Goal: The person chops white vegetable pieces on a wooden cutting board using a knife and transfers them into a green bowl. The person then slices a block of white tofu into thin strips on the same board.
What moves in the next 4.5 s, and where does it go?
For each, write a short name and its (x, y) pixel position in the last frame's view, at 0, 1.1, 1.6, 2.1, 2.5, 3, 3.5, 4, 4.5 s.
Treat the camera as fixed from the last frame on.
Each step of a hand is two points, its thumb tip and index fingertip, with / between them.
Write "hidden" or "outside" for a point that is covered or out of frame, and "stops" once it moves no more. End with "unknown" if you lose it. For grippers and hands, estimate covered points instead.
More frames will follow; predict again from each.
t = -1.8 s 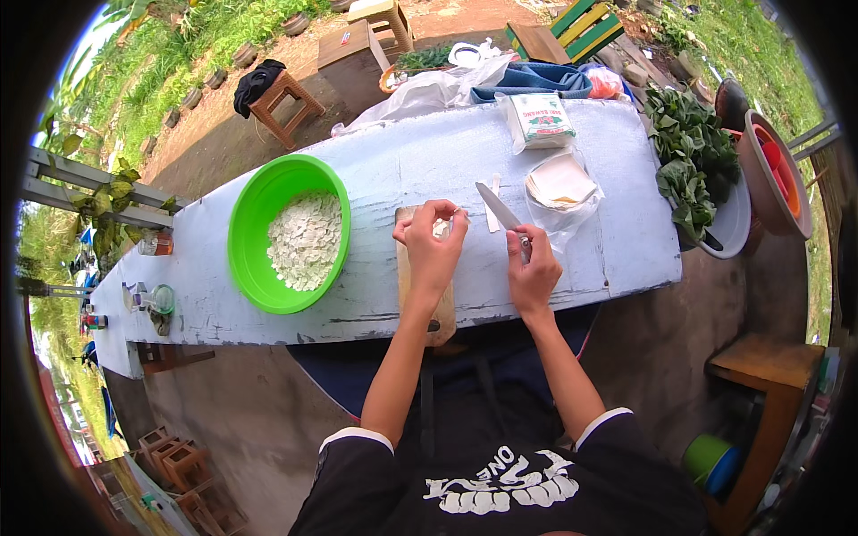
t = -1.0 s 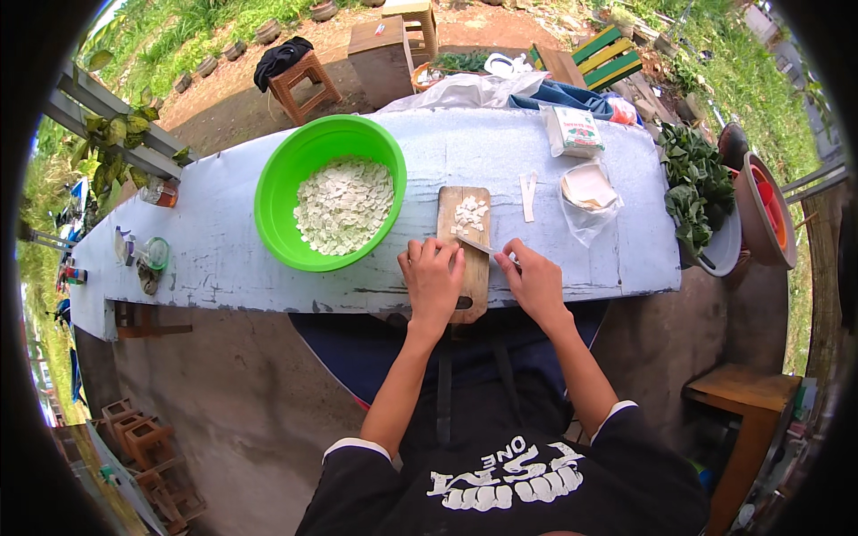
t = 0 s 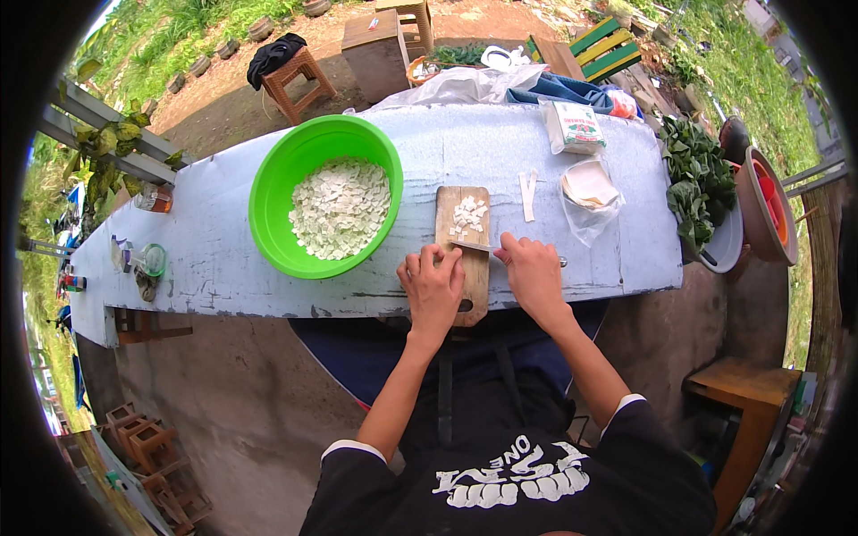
kitchen knife: (484, 249) (488, 256) (485, 260) (488, 264) (474, 260) (485, 269) (483, 265) (471, 261) (474, 270)
thin white strip: (461, 250) (461, 251) (460, 253) (460, 258) (458, 263) (457, 262) (456, 265) (455, 269) (454, 272)
left hand: (459, 267)/(458, 253) (459, 272)/(458, 262) (459, 273)/(457, 263) (458, 278)/(457, 266) (458, 278)/(455, 267) (455, 267)/(451, 268) (456, 267)/(452, 265) (454, 274)/(452, 266) (452, 279)/(449, 274)
right hand: (498, 251)/(506, 250) (501, 257)/(515, 261) (498, 261)/(510, 263) (502, 264)/(517, 271) (489, 260)/(502, 262) (501, 271)/(516, 279) (495, 266)/(510, 271) (485, 263)/(499, 267) (488, 269)/(501, 273)

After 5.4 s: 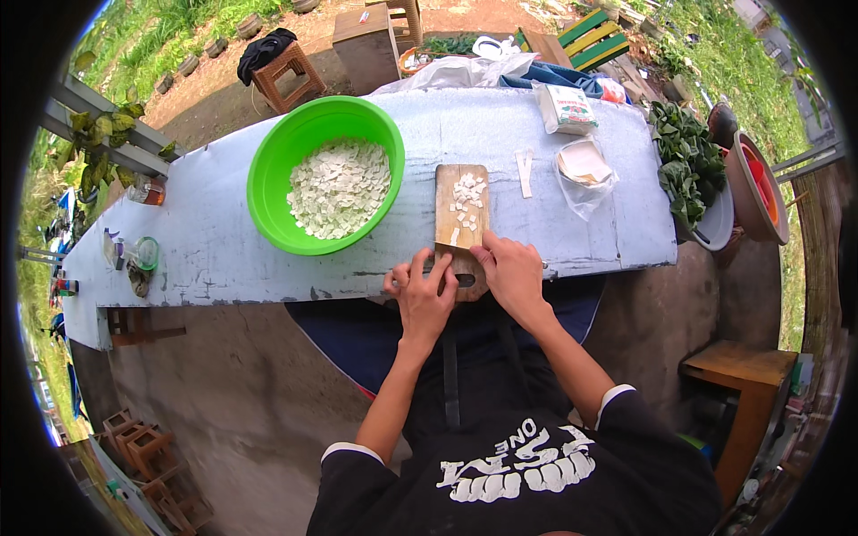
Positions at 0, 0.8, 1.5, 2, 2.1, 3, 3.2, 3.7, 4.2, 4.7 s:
kitchen knife: (464, 251) (493, 205) (533, 188) (535, 194) (520, 204) (472, 236) (476, 245) (477, 251) (473, 253) (467, 254)
thin white strip: (520, 174) (520, 174) (520, 174) (482, 210) (457, 241) (457, 234) (455, 240) (454, 245) (454, 249) (450, 254)
left hand: (450, 274)/(449, 257) (462, 277)/(460, 260) (514, 201)/(506, 191) (464, 233)/(462, 232) (444, 265)/(442, 264) (453, 258)/(454, 244) (452, 260)/(453, 247) (451, 265)/(451, 253) (450, 270)/(450, 258) (451, 273)/(448, 264)
right hand: (475, 248)/(488, 252) (505, 207)/(514, 217) (541, 205)/(545, 205) (546, 210)/(546, 212) (532, 220)/(532, 222) (488, 238)/(499, 241) (494, 247)/(504, 250) (494, 253)/(503, 257) (487, 254)/(498, 258) (481, 257)/(492, 259)

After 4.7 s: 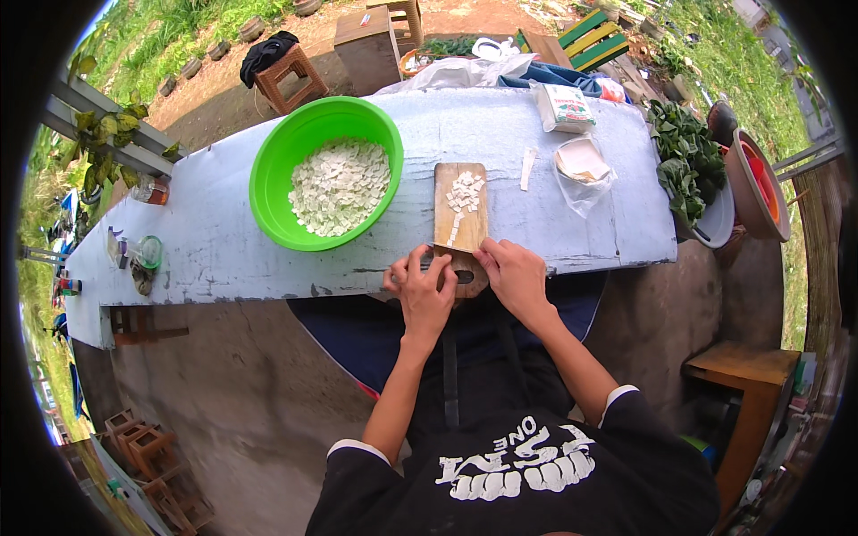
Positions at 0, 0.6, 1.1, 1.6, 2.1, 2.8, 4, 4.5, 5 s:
kitchen knife: (465, 252) (468, 263) (462, 264) (456, 266) (501, 211) (536, 181) (481, 233) stops
thin white strip: (527, 170) (527, 170) (527, 170) (527, 170) (527, 170) (527, 170) (461, 223) stops
left hand: (450, 271)/(447, 261) (449, 275)/(445, 268) (448, 275)/(444, 275) (444, 276)/(440, 274) (451, 245)/(446, 241) (517, 203)/(507, 186) (454, 250)/(453, 234) (457, 251)/(459, 231) (455, 256)/(457, 240)
right hand: (479, 254)/(490, 256) (483, 265)/(494, 267) (474, 265)/(485, 267) (471, 266)/(482, 268) (497, 209)/(502, 213) (540, 200)/(547, 194) (493, 240)/(500, 239) stops

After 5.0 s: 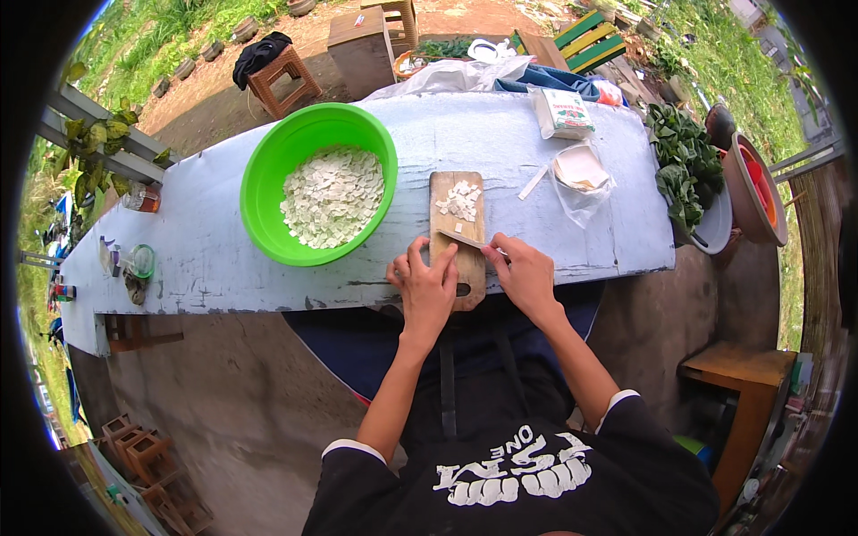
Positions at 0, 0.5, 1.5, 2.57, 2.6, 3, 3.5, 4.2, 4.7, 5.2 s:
kitchen knife: (473, 243) (466, 252) (469, 262) (470, 280) (465, 279) (473, 286) (513, 194) (555, 188) (525, 205) (482, 223)
thin white strip: (457, 239) (454, 250) (452, 263) (451, 275) (450, 274) hidden hidden hidden hidden hidden
thin white strip: (534, 182) (534, 182) (534, 182) (534, 182) (534, 182) (534, 182) (534, 182) (535, 175) (486, 242) (447, 256)
left hand: (452, 266)/(453, 250) (450, 276)/(451, 260) (454, 280)/(450, 270) (449, 285)/(443, 283) (448, 285)/(443, 282) (426, 303)/(425, 293) (452, 271)/(452, 258) (535, 178)/(528, 170) (484, 229)/(476, 229) (446, 233)/(444, 229)
right hand: (486, 248)/(498, 253) (481, 255)/(492, 256) (483, 266)/(495, 269) (478, 282)/(491, 285) (476, 281)/(488, 283) (484, 284)/(495, 287) (526, 207)/(524, 214) (566, 204)/(562, 200) (535, 218)/(519, 235) (501, 242)/(495, 228)

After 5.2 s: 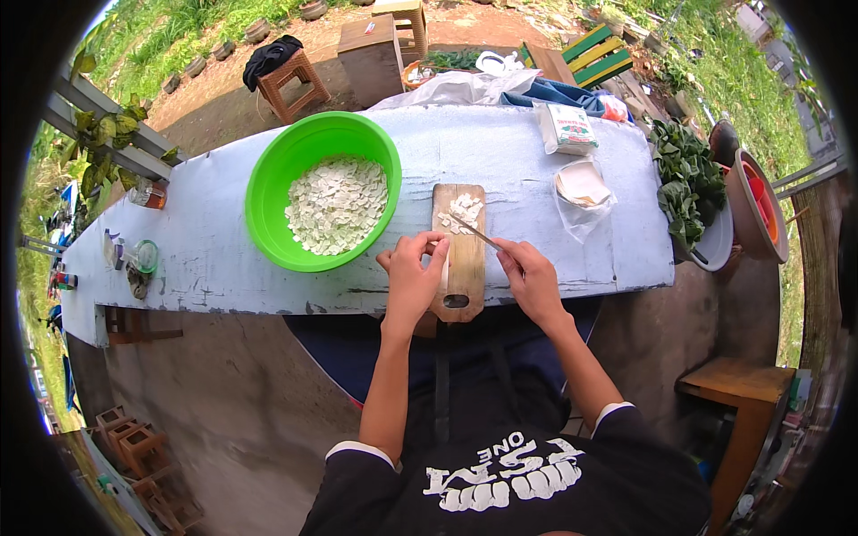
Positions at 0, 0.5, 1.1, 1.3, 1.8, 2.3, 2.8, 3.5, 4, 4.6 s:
kitchen knife: (481, 236) (474, 247) (476, 246) (467, 241) (478, 252) (477, 251) (464, 247) (473, 255) (462, 260) (469, 264)
thin white strip: (445, 268) (445, 244) (448, 245) (447, 243) (450, 246) (448, 246) (446, 251) (443, 252) (445, 260) (448, 265)
left hand: (446, 244)/(444, 240) (446, 261)/(445, 245) (446, 264)/(447, 249) (445, 262)/(445, 247) (447, 267)/(447, 255) (446, 270)/(447, 257) (446, 269)/(446, 258) (446, 271)/(446, 264) (446, 275)/(445, 269) (446, 279)/(443, 276)
right hand: (500, 255)/(494, 241) (492, 253)/(493, 251) (493, 250)/(498, 250) (484, 244)/(489, 244) (498, 256)/(503, 257) (493, 254)/(502, 254) (482, 247)/(488, 247) (496, 260)/(491, 258) (488, 264)/(483, 261) (495, 267)/(490, 266)

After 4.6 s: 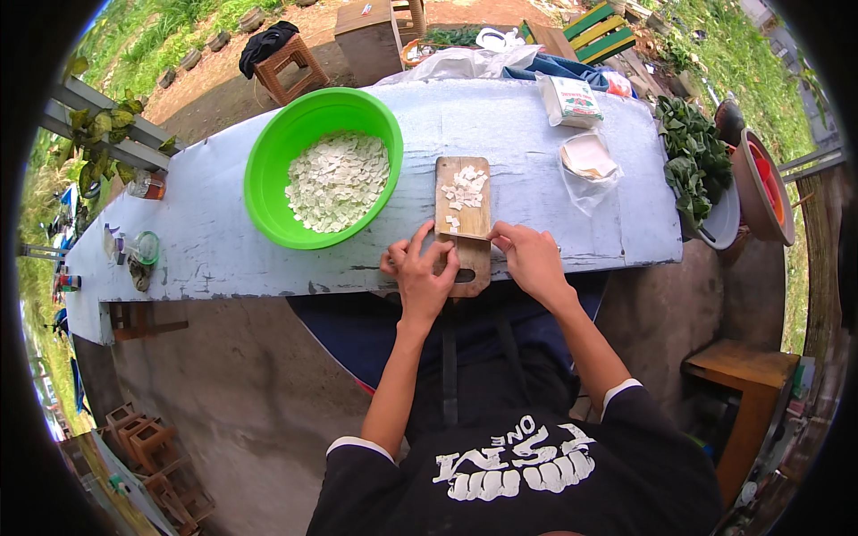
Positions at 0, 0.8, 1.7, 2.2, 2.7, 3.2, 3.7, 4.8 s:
kitchen knife: (475, 239) (467, 247) (471, 244) (500, 201) (529, 177) (483, 166) (546, 178) (606, 177)
wooden cutting board: (464, 228) (464, 228) (464, 228) (465, 223) (464, 200) (343, 173) (470, 195) (475, 193)
left hand: (451, 254)/(448, 251) (453, 259)/(447, 260) (453, 268)/(448, 263) (490, 263)/(446, 215) (478, 266)/(438, 215) (366, 241)/(349, 220) (479, 254)/(467, 234) (570, 184)/(567, 177)
right hand: (501, 241)/(496, 240) (489, 250)/(487, 249) (491, 245)/(491, 244) (518, 212)/(516, 208) (545, 195)/(538, 189) (500, 181)/(493, 176) (550, 207)/(554, 190) (602, 204)/(610, 193)

